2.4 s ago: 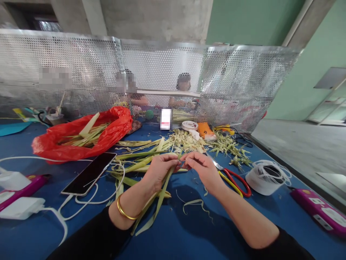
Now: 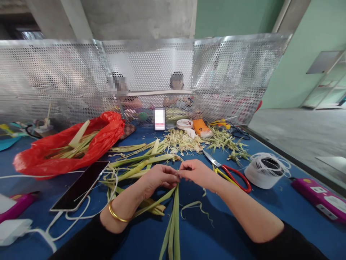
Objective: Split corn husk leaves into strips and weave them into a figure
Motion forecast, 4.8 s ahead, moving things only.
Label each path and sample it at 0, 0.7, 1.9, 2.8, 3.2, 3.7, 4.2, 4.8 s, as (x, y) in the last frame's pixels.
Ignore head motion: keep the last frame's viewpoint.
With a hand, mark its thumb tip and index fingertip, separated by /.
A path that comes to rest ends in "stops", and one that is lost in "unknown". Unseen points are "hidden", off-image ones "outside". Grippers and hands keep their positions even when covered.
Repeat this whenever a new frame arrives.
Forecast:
right hand: (179, 174)/(182, 178) (178, 176)/(180, 176) (180, 172)/(178, 172) (181, 178)/(178, 175) (179, 180)/(177, 174) (177, 177)/(175, 176) (179, 172)/(181, 172) (196, 187)/(196, 187)

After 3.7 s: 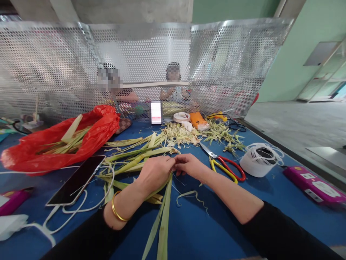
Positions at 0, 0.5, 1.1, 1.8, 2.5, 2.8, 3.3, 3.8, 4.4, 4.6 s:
bundle of corn husk strips: (167, 196) (168, 195) (168, 193) (167, 188) (166, 190) (167, 190) (165, 190) (167, 194) stops
left hand: (172, 164)/(171, 168) (172, 163)/(172, 166) (161, 169)/(163, 173) (169, 159)/(168, 164) (170, 157)/(166, 162) (170, 158)/(166, 163) (173, 156)/(170, 164) (179, 169)/(178, 170) (179, 167)/(177, 167) (177, 161)/(172, 162)
right hand: (174, 169)/(171, 168) (176, 164)/(177, 164) (192, 178)/(192, 178) (174, 158)/(180, 162) (175, 159)/(179, 162) (176, 159)/(180, 163) (175, 155)/(178, 160) (173, 157)/(174, 160) (178, 163)/(178, 165) (180, 157)/(181, 160)

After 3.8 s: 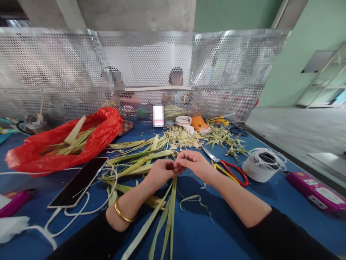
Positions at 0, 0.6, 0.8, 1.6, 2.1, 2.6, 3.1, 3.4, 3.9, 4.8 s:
left hand: (182, 173)/(181, 173) (183, 170)/(180, 170) (180, 164)/(176, 165) (180, 164)/(176, 165) (182, 167)/(178, 166) (180, 169)/(179, 167) (177, 166)/(180, 164) (173, 165)/(178, 163) (175, 163)/(179, 159) (167, 156)/(168, 152)
right hand: (177, 160)/(178, 163) (181, 166)/(181, 168) (184, 160)/(184, 163) (182, 162)/(186, 165) (187, 179)/(194, 182) (180, 167)/(179, 167) (179, 166)/(179, 168) (180, 168)/(181, 170) (179, 166)/(176, 161) (187, 170)/(191, 170)

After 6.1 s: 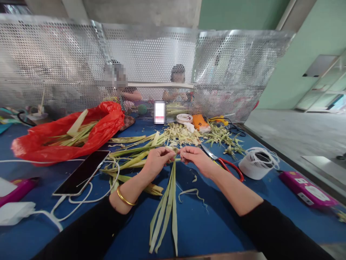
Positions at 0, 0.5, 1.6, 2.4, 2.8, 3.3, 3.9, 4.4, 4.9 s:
bundle of corn husk strips: (171, 186) (170, 188) (183, 183) (183, 182) (183, 181) (184, 177) (186, 178) stops
red and yellow scissors: (223, 163) (223, 163) (223, 163) (223, 163) (223, 163) (223, 163) (218, 163) (215, 188) (208, 185)
left hand: (176, 153)/(174, 156) (176, 154)/(174, 159) (177, 150)/(178, 158) (176, 154)/(174, 162) (176, 153)/(174, 163) (171, 151)/(170, 158) (171, 152)/(170, 159) stops
right hand: (180, 154)/(181, 157) (178, 157)/(176, 152) (176, 156)/(179, 158) (177, 155)/(180, 158) (177, 155)/(180, 158) (183, 155)/(183, 156) (225, 172)/(219, 155) (214, 178)/(200, 180) (205, 174)/(200, 184)

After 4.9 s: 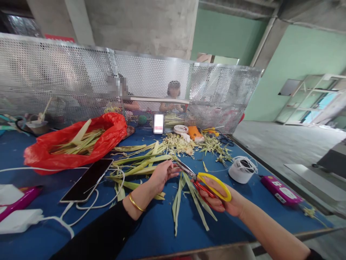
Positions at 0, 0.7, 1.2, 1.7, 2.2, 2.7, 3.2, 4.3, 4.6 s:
bundle of corn husk strips: (185, 185) (183, 180) (183, 180) (185, 178) (183, 171) (179, 162) (180, 160) (177, 156) (178, 154)
red and yellow scissors: (205, 183) (217, 182) (211, 175) (213, 182) stops
left hand: (173, 161)/(172, 168) (169, 150)/(171, 156) unknown
right hand: (202, 177)/(198, 187) (212, 182)/(209, 173) (208, 176)/(207, 177) (179, 160)/(182, 163) (182, 151)/(182, 157) (180, 160)/(180, 161) (186, 150)/(187, 153) (208, 138)/(207, 148) (192, 149)/(192, 152)

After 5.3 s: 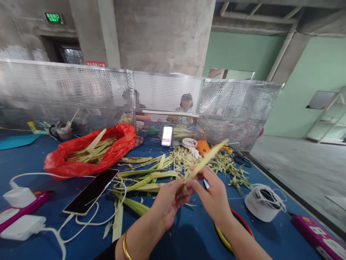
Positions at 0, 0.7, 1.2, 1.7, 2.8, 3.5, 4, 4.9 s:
bundle of corn husk strips: (190, 177) (185, 194) (190, 181) (173, 189) (173, 192) (190, 182) (191, 186) (186, 188)
left hand: (185, 179)/(188, 180) (185, 175)/(188, 180) (195, 185)/(193, 188) (194, 182)/(196, 188) (192, 188)/(192, 190) (185, 181)/(186, 177) (188, 180)/(188, 180) (194, 198)/(199, 206)
right hand: (192, 178)/(190, 174) (188, 190)/(179, 187) (189, 182)/(183, 184) (189, 185)/(181, 180) (181, 195)/(175, 187) (197, 179)/(196, 182) (195, 179)/(197, 185) (180, 182)/(186, 193)

